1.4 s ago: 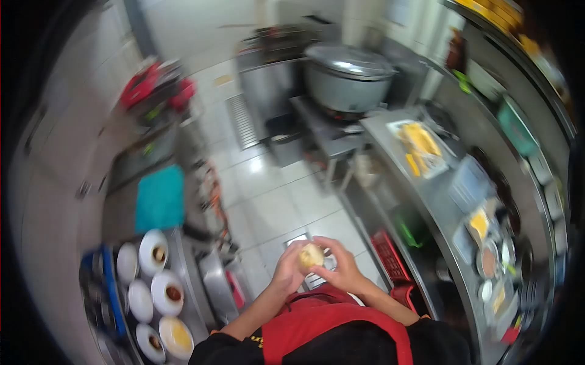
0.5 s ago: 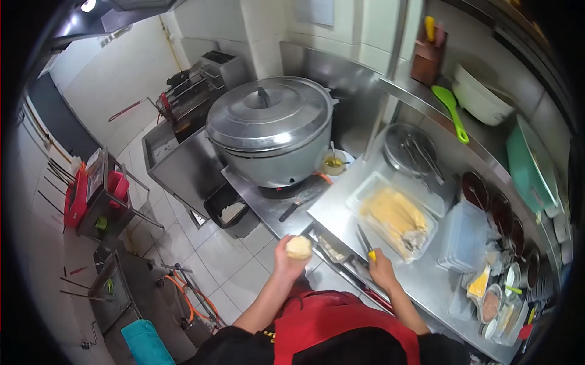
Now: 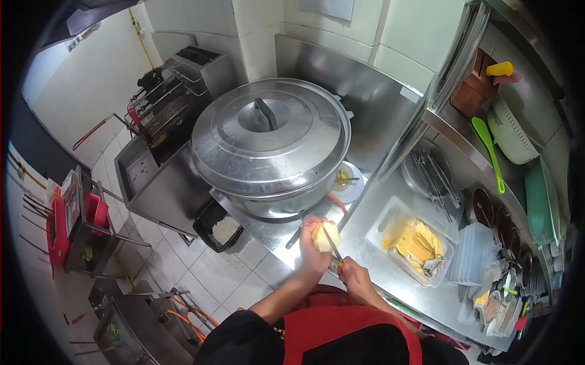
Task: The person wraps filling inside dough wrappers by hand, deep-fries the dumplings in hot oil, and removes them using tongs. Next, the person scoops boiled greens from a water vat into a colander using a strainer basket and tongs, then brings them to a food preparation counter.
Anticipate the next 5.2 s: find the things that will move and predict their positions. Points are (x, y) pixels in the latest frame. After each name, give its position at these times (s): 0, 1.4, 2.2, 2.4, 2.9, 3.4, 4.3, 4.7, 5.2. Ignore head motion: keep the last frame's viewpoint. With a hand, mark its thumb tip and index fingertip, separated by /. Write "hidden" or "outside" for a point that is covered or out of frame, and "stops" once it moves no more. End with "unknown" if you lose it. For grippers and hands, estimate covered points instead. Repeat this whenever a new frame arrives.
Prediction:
pale round lump of filling: (325, 237) (365, 235) (374, 234) (378, 236) (384, 236) (387, 237) (378, 250) (379, 251) (369, 245)
yellow-handled knife: (335, 250) (409, 247) (398, 242) (400, 246) hidden hidden (410, 252) (405, 254) (400, 255)
left hand: (313, 224)/(316, 222) (350, 230)/(366, 223) (364, 213)/(368, 219) (370, 217)/(371, 219) (375, 221)/(375, 217) (380, 224)/(384, 219) (370, 238)/(380, 234) (375, 245)/(382, 239) (359, 237)/(369, 233)
right hand: (346, 264)/(340, 271) (406, 254)/(407, 259) (388, 256)/(385, 259) (387, 256)/(385, 258) (386, 253)/(383, 253) (395, 248)/(389, 249) (406, 261)/(402, 264) (395, 256)/(390, 258) (403, 264)/(399, 268)

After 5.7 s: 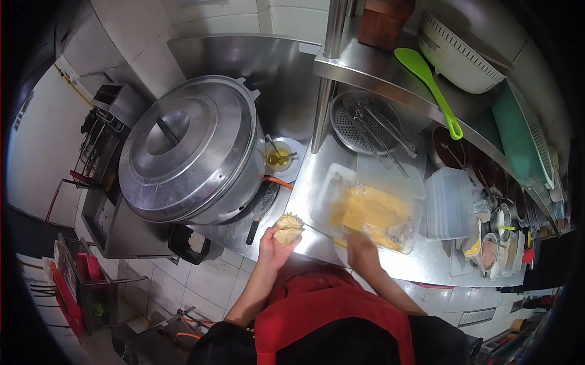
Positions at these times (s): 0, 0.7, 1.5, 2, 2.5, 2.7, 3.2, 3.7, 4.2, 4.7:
pale round lump of filling: (288, 229) (295, 238) (300, 237) (298, 250) (302, 251) (301, 253) (300, 241) (301, 241) (310, 243) (319, 243)
yellow dough wrapper: hidden hidden (328, 231) (289, 235) (296, 234) (300, 238) (289, 224) (297, 227) (299, 224) (306, 228)
left hand: (276, 227)/(289, 217) (277, 241)/(289, 224) (292, 234)/(303, 223) (293, 238)/(299, 227) (301, 248)/(306, 231) (292, 248)/(305, 229) (282, 232)/(290, 217) (286, 235)/(297, 213) (300, 245)/(300, 217) (306, 251)/(307, 218)
right hand: (348, 245)/(347, 238) (346, 224)/(346, 214) (330, 223)/(320, 221) (293, 235)/(296, 216) (295, 240)/(296, 226) (297, 239)/(299, 226) (309, 240)/(317, 227) (327, 254)/(315, 245) (317, 253)/(314, 242) (323, 249)/(321, 227)

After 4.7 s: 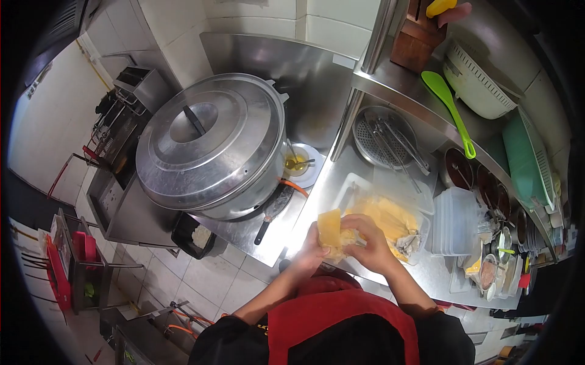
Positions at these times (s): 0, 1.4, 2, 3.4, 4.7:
pale round lump of filling: (340, 243) (338, 243) (341, 237) (337, 236) (338, 230)
yellow dough wrapper: (329, 228) (329, 230) (326, 225) (326, 226) (328, 213)
left hand: (327, 250)/(329, 219) (332, 241)/(337, 223) (335, 238)/(336, 224) (331, 233)/(336, 227) (328, 231)/(338, 217)
right hand: (343, 249)/(344, 228) (358, 243)/(362, 241) (346, 241)/(354, 227) (341, 235)/(346, 222) (353, 244)/(346, 236)

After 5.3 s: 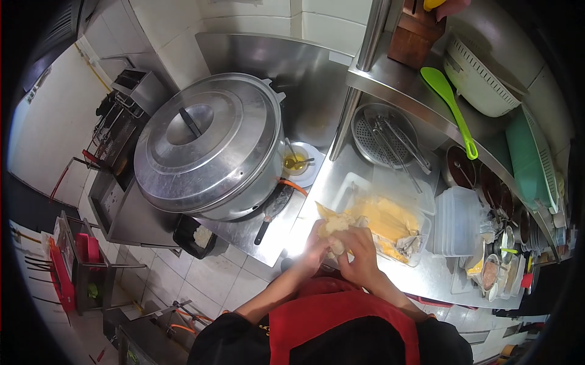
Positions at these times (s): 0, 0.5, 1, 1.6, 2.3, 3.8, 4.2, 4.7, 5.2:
pale round lump of filling: (336, 232) (328, 234) (323, 231) (328, 233) (332, 236) (328, 232) (337, 238) (351, 245) (358, 243)
yellow dough wrapper: hidden hidden hidden (376, 234) (312, 245) (324, 226) (334, 231) (338, 231) (345, 232)
left hand: (327, 237)/(335, 220) (316, 231)/(328, 223) (314, 229)/(325, 217) (318, 230)/(333, 221) (328, 241)/(337, 224) (312, 223)/(328, 213) (323, 227)/(337, 223) (347, 239)/(353, 227) (357, 245)/(360, 231)
right hand: (345, 250)/(337, 235) (343, 250)/(335, 234) (368, 220)/(368, 211) (380, 227)/(370, 223) (327, 244)/(337, 213) (355, 241)/(353, 236) (368, 252)/(362, 246) (362, 241)/(363, 236) (366, 239)/(370, 236)

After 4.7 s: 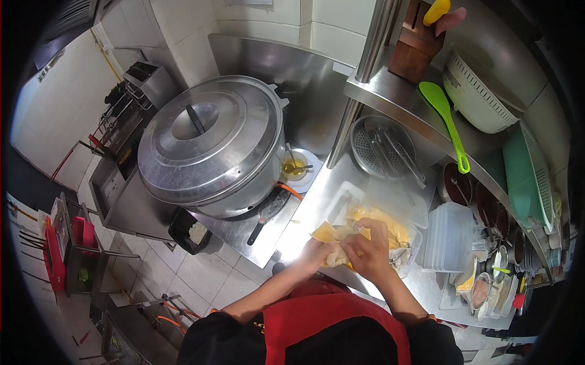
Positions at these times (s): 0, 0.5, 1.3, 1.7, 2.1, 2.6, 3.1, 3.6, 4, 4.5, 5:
pale round lump of filling: (336, 248) (344, 247) (293, 255) (191, 261) (132, 271) (108, 276) (87, 238) (86, 216) (85, 209) (87, 204) (87, 194)
yellow dough wrapper: (324, 234) (332, 235) (271, 247) (176, 259) (124, 274) (103, 284) (82, 245) (82, 219) (83, 210) (84, 207) (84, 197)
left hand: (333, 242)/(341, 232) (343, 250)/(347, 237) (280, 243)/(289, 235) (185, 257)/(189, 247) (132, 272)/(134, 263) (108, 279)/(107, 273) (86, 243)/(85, 237) (82, 216)/(85, 212) (83, 208)/(86, 206) (85, 205)/(89, 202) (87, 195)/(90, 193)
right hand: (347, 245)/(348, 241) (352, 244)/(356, 241) (303, 253)/(296, 249) (196, 261)/(186, 259) (130, 272)/(123, 272) (112, 274)/(108, 276) (90, 240)/(90, 230) (86, 217)/(88, 213) (85, 210)/(86, 206) (84, 203)/(87, 199) (84, 192)/(89, 188)

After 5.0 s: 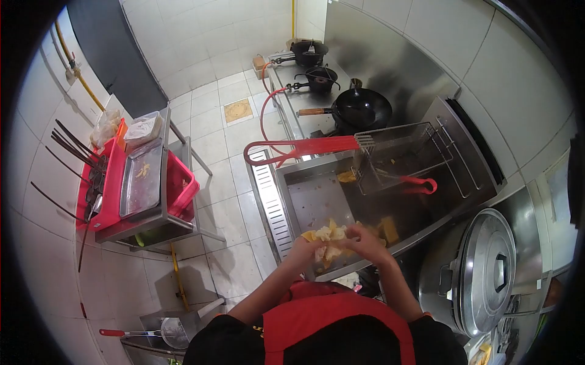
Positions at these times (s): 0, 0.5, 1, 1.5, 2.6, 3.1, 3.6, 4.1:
pale round lump of filling: (330, 243) (335, 236) (350, 238) (391, 226) hidden hidden hidden hidden
yellow dough wrapper: (312, 236) (322, 237) (333, 236) (387, 221) hidden hidden hidden hidden
red-handled metal tongs: (406, 183) (406, 183) (406, 183) (406, 183) (406, 180) (434, 213) (399, 240) (399, 236)
left hand: (324, 239)/(327, 236) (337, 240)/(338, 236) (336, 238)/(344, 229) (322, 242)/(324, 236) (247, 265)/(249, 258) (239, 292)/(241, 289) (243, 286)/(245, 282) (242, 296)/(244, 294)
right hand: (338, 244)/(339, 233) (335, 259)/(347, 224) (352, 250)/(353, 227) (397, 220)/(398, 205) (424, 187)/(423, 172) (461, 242)/(461, 213) (407, 250)/(404, 243) (408, 243)/(410, 239)

